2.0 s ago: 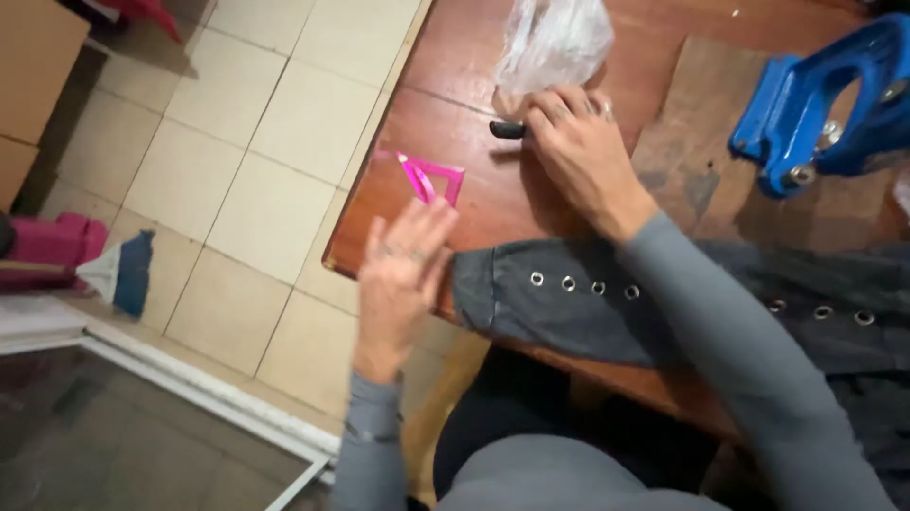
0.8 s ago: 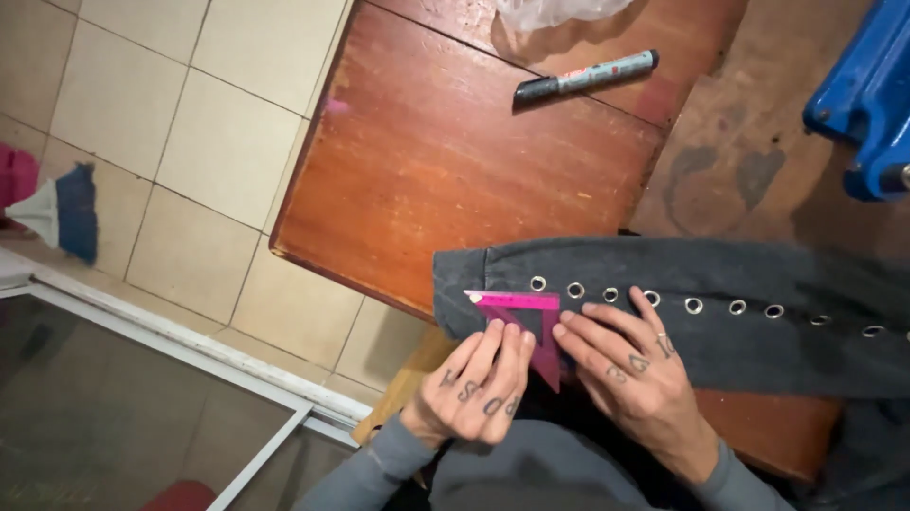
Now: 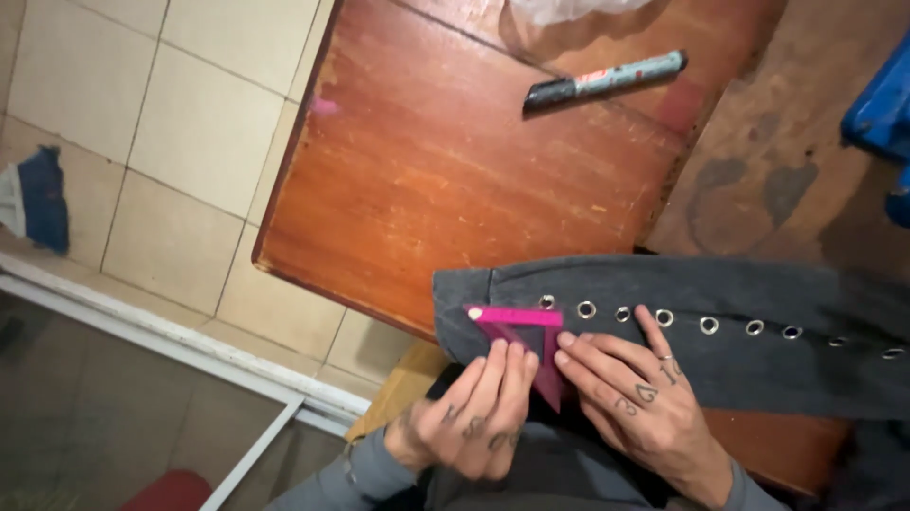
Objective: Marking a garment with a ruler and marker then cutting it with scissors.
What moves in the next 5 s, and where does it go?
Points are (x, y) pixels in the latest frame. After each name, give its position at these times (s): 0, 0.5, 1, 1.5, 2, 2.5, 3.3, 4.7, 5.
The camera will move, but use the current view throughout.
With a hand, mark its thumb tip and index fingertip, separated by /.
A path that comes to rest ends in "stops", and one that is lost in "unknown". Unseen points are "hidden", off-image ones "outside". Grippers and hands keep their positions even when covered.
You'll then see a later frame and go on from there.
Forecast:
pink triangular ruler: (529, 335) (529, 337) (528, 340) (537, 342) outside outside outside (880, 404) (851, 459)
dark gray garment with eyelets: (732, 336) (732, 336) (732, 336) (732, 336) (732, 336) (732, 336) (608, 364) (549, 240) (591, 269)
clear plastic bag: (580, 11) (580, 11) (580, 11) (580, 11) (580, 11) (580, 11) (580, 11) (580, 11) outside
left hand: (510, 405)/(524, 351) (517, 390)/(526, 348) (515, 396)/(524, 350) (517, 384)/(533, 347) (539, 349)/(573, 336) outside outside (876, 269)/(822, 175) outside
right hand: (580, 389)/(563, 357) (573, 386)/(561, 355) (573, 387)/(561, 356) (583, 382)/(571, 351) outside outside (804, 506)/(824, 493) (905, 360)/outside (877, 411)/outside

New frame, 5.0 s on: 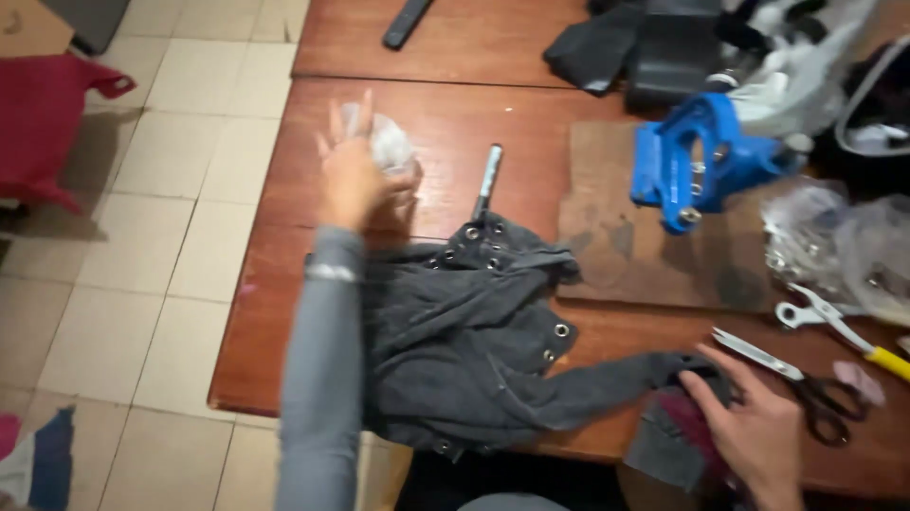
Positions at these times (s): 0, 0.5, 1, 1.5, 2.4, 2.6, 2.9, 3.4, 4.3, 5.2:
pink triangular ruler: (690, 423) (650, 418) (654, 426) (665, 429) (670, 408) (673, 403) (671, 407) (673, 410) (628, 274) (722, 350)
marker with black cap: (488, 182) (488, 182) (488, 182) (571, 146) (613, 182) stops
dark gray garment with eyelets: (462, 338) (436, 315) (431, 324) (476, 371) (463, 360) (468, 357) (466, 357) (469, 359) (519, 120) (459, 176)
clear plastic bag: (381, 142) (648, 283) (823, 335) stops
left hand: (407, 173)/(363, 92) (695, 316)/(708, 298) (649, 220)/(622, 200) (578, 164)/(552, 167) (579, 198)/(589, 176) stops
right hand: (689, 378)/(708, 347) (691, 379)/(707, 356) (693, 390)/(706, 372) (691, 387)/(703, 367) (694, 367)/(707, 350) (696, 366)/(708, 349) (696, 371)/(707, 354) (698, 372)/(710, 355) (597, 235)/(573, 189) (596, 258)/(602, 242)

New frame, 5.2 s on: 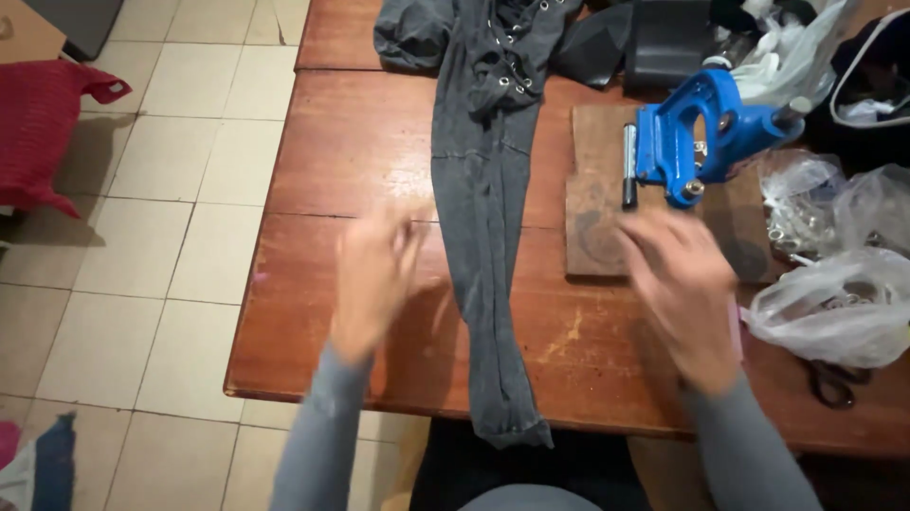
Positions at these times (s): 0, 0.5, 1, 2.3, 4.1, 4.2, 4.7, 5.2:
dark gray garment with eyelets: (483, 156) (484, 128) (491, 135) (508, 243) (528, 116) (483, 178) (497, 251) (504, 227)
left hand: (424, 226)/(419, 216) (449, 127)/(442, 123) (469, 138)/(459, 136) (545, 433)/(540, 424) (468, 70)/(473, 64) (457, 204)/(472, 176) (513, 428)/(517, 413) (492, 234)/(468, 237)
right hand: (621, 233)/(628, 217) (535, 92)/(537, 79) (526, 26)/outside (598, 444)/(609, 418) (575, 64)/(569, 50) (556, 165)/(526, 133) (583, 429)/(567, 410) (586, 241)/(583, 225)

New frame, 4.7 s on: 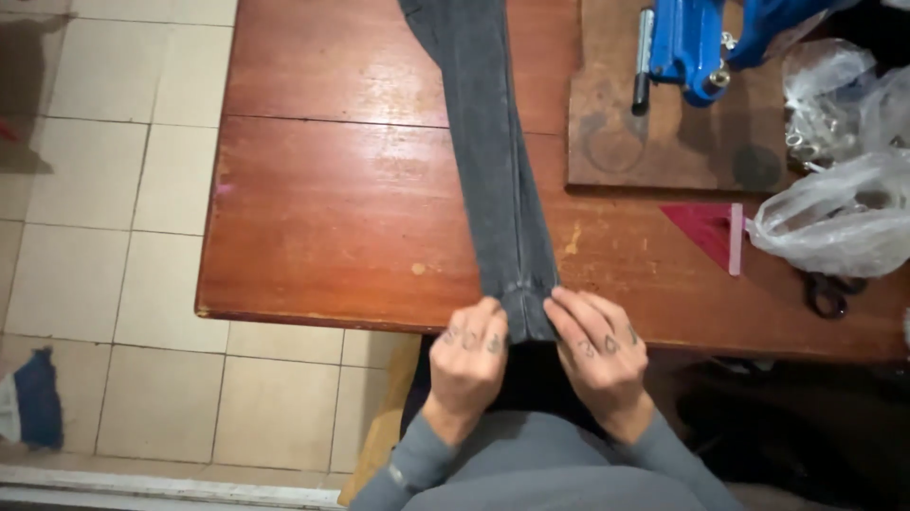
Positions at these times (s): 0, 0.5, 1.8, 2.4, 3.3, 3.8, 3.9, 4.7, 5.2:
dark gray garment with eyelets: (486, 142) (495, 116) (479, 147) (480, 123) (476, 113) (483, 97) (478, 90) (471, 51) (466, 36)
left hand: (495, 323)/(500, 308) (481, 122)/(455, 127) (427, 96)/(414, 102) (409, 68)/(407, 76) (397, 71)/(379, 49) outside outside outside outside
right hand: (564, 322)/(550, 302) (581, 131)/(579, 115) (531, 91)/(539, 90) (527, 62)/(547, 57) (530, 85)/(545, 73) (526, 85)/(542, 86) (530, 82)/(546, 87) outside outside

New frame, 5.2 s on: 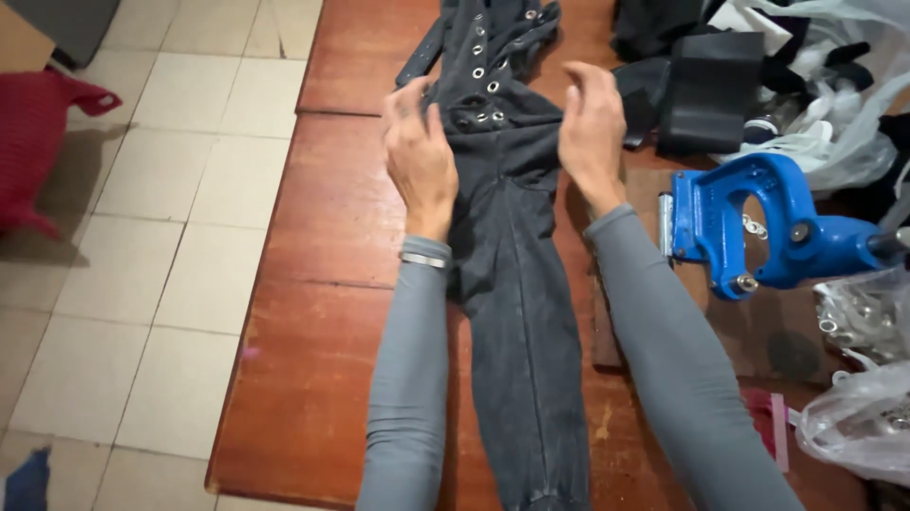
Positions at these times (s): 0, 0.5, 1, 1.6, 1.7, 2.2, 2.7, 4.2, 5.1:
dark gray garment with eyelets: (506, 213) (505, 203) (500, 200) (501, 216) (499, 207) (479, 269) (492, 306) (511, 228) (503, 271)
left hand: (422, 105)/(404, 84) (412, 79)/(409, 74) (452, 115)/(443, 75) (456, 122)/(466, 116) (445, 63)/(441, 31) (510, 442)/(477, 425) outside unknown
right hand: (574, 87)/(570, 66) (564, 77)/(571, 70) (545, 82)/(532, 49) (560, 120)/(546, 104) (601, 55)/(621, 4) (505, 418)/(513, 399) (515, 210)/(513, 204) (561, 216)/(576, 205) (548, 260)/(564, 237)

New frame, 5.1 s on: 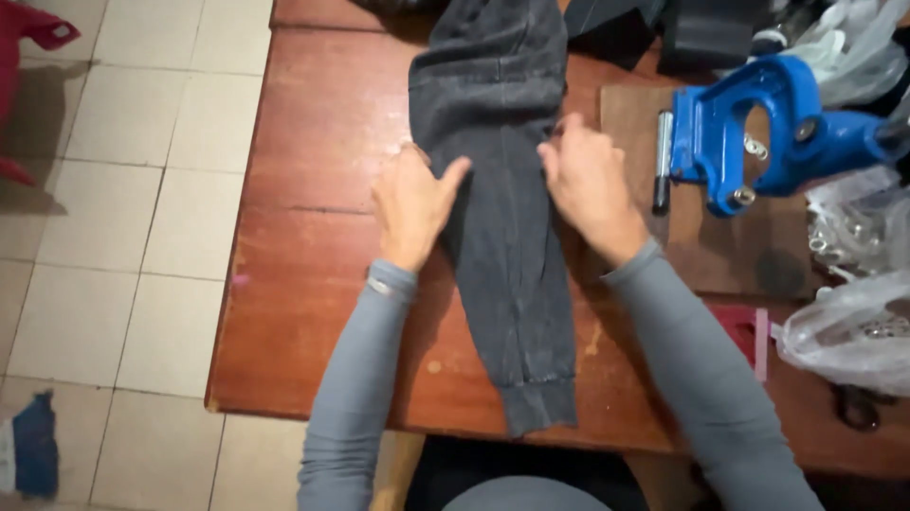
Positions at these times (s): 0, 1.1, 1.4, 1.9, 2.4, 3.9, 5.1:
dark gray garment with eyelets: (500, 163) (519, 265) stops
left hand: (453, 153)/(423, 155) (497, 388)/(485, 380) (515, 442)/(515, 403) (491, 217)/(501, 181) (482, 173)/(475, 147) (469, 226)/(440, 224) (504, 412)/(505, 339)
right hand: (545, 146)/(562, 120) (595, 380)/(599, 364) (558, 443)/(563, 398) (554, 203)/(527, 176) (518, 204)/(526, 166) (549, 235)/(593, 214) (541, 416)/(538, 342)

